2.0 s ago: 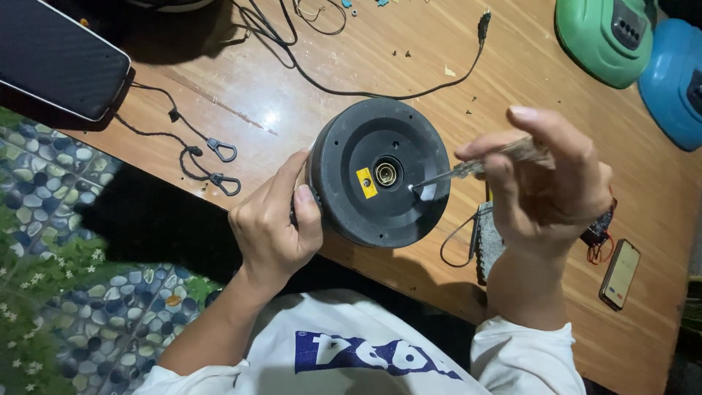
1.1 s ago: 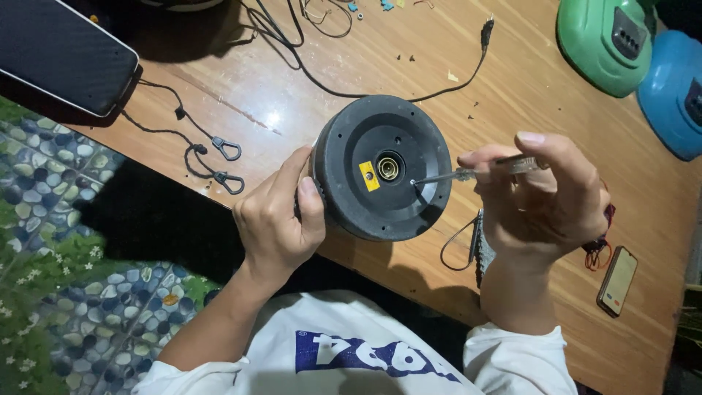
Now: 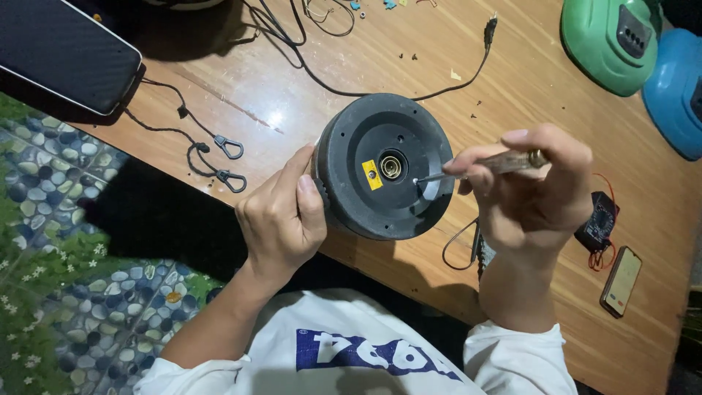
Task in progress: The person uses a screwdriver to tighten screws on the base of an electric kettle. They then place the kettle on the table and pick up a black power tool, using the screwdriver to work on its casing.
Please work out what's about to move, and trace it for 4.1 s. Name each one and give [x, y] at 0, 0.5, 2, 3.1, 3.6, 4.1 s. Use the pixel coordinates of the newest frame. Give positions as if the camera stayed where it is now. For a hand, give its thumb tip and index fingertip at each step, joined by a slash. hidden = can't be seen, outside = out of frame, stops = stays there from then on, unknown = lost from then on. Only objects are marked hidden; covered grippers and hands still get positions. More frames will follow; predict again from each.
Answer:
clear-handled tester screwdriver: [480, 169] [482, 165] [582, 132] [485, 161] stops
small metal screw: [473, 116] [473, 116] [473, 116] [473, 116] [489, 118] [493, 110]
right hand: [473, 171]/[516, 142] [473, 168]/[523, 143] [601, 98]/[652, 62] [475, 131]/[485, 120] [473, 123]/[474, 123] [479, 117]/[482, 123]

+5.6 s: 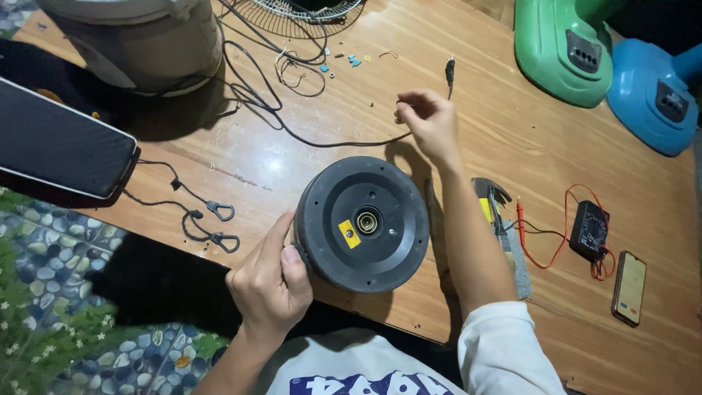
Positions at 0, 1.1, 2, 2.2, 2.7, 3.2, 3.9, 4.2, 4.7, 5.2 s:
clear-handled tester screwdriver: [429, 203] [429, 203] [429, 203] [429, 203] [429, 203] hidden hidden hidden [462, 178] [474, 140]
small metal screw: [398, 104] [373, 198] [370, 198] [370, 198] [370, 196] stops
left hand: [289, 247]/[287, 212] [294, 251]/[298, 214] [294, 249]/[297, 213] [293, 249]/[297, 214] [291, 251]/[297, 213] [294, 250]/[298, 214] [294, 246]/[299, 213] [297, 247]/[301, 212] [296, 247]/[301, 214] [294, 247]/[289, 212]
right hand: [400, 108]/[399, 100] [377, 200]/[373, 188] [379, 194]/[384, 188] [380, 194]/[383, 188] [378, 194]/[380, 187] [428, 191]/[421, 176] [429, 240]/[430, 222] [437, 227]/[440, 208] [456, 202]/[482, 126] [442, 157]/[554, 85]

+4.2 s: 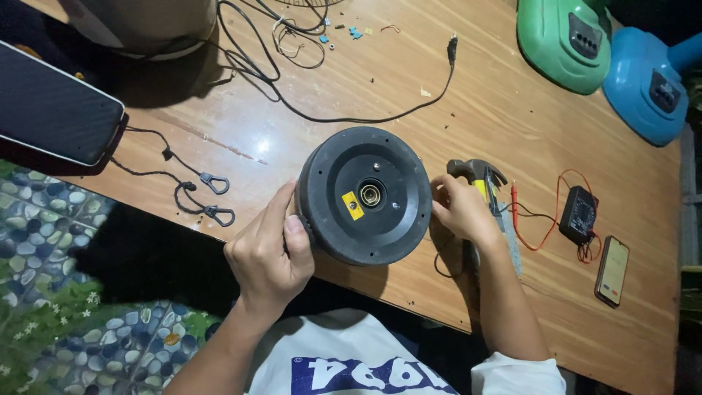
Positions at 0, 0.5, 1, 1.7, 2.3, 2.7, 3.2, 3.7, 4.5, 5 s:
clear-handled tester screwdriver: hidden [462, 153] [482, 106] [435, 130] [428, 131] [430, 132] [431, 134] [424, 138] [422, 141] [418, 141]
left hand: [293, 217]/[296, 182] [292, 217]/[296, 184] [290, 216]/[284, 181] stops
right hand: [431, 206]/[435, 187] [454, 179]/[484, 101] [445, 129]/[568, 50] [404, 151]/[501, 83] [400, 152]/[492, 86] [403, 150]/[491, 86] [400, 152]/[502, 83] [441, 137]/[478, 88] [434, 137]/[443, 100] [433, 133]/[437, 83]

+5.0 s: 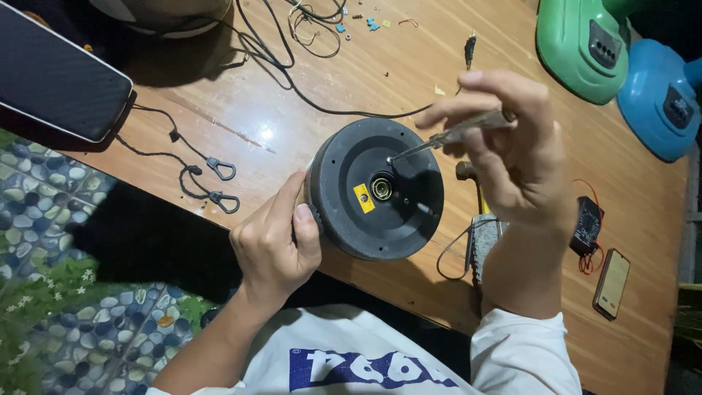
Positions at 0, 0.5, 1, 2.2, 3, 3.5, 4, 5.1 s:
clear-handled tester screwdriver: [453, 136] [322, 88] [322, 88] outside [316, 6] [501, 97] [536, 137] [522, 146]
left hand: [301, 205]/[302, 169] [298, 207]/[294, 170] [303, 207]/[307, 171] [291, 201]/[288, 161] [290, 208]/[290, 170] [295, 208]/[294, 172] stops
right hand: [462, 131]/[473, 80] [406, 123]/[431, 116] [352, 85]/[355, 61] [293, 46]/[281, 34] [335, 11]/[332, 0] [531, 85]/[542, 40] [459, 152]/[497, 104] [463, 146]/[508, 84]

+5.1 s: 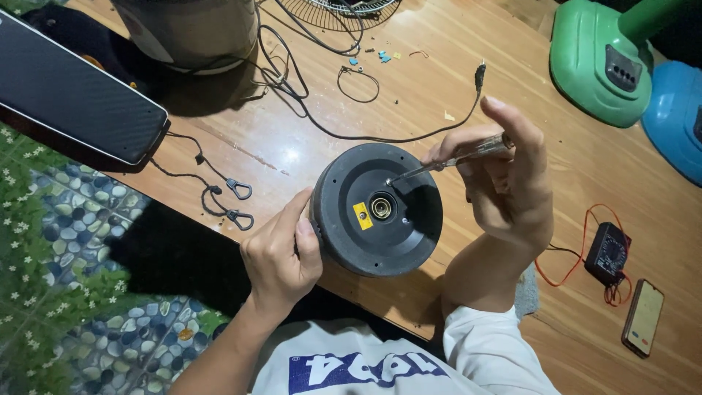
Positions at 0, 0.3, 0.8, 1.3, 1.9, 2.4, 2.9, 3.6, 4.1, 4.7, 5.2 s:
clear-handled tester screwdriver: [452, 159] [448, 160] [441, 150] [440, 157] [443, 151] [442, 156] [442, 156] [449, 158] [446, 148] [414, 181] [421, 188]
right hand: [462, 165]/[494, 108] [459, 170]/[499, 101] [432, 147]/[466, 99] [439, 148]/[466, 118] [447, 139]/[467, 106] [442, 152]/[467, 120] [441, 157]/[467, 124] [450, 159]/[473, 98] [439, 134]/[473, 110] [415, 298]/[388, 141] [397, 280]/[393, 166]

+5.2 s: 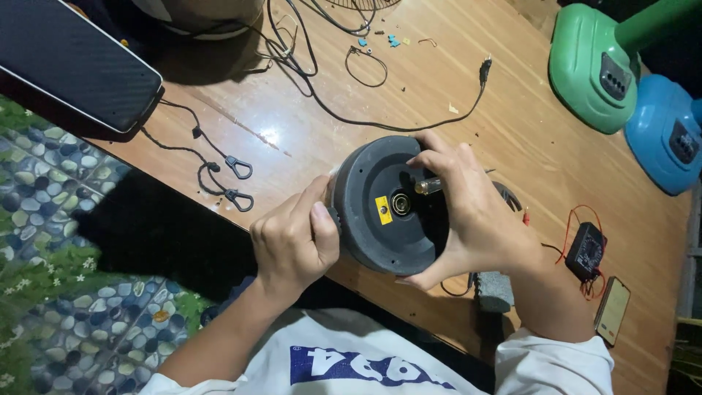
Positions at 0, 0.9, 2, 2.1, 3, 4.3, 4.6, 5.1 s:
clear-handled tester screwdriver: [437, 184] [563, 183] [463, 150] [464, 149] [461, 153] hidden [457, 169] [433, 171]
right hand: [401, 274]/[413, 160] [601, 182]/[582, 152] [529, 124]/[518, 108] [533, 123]/[521, 111] [529, 130]/[513, 125] [491, 101]/[493, 148] [515, 75]/[494, 121] [484, 117]/[502, 155]

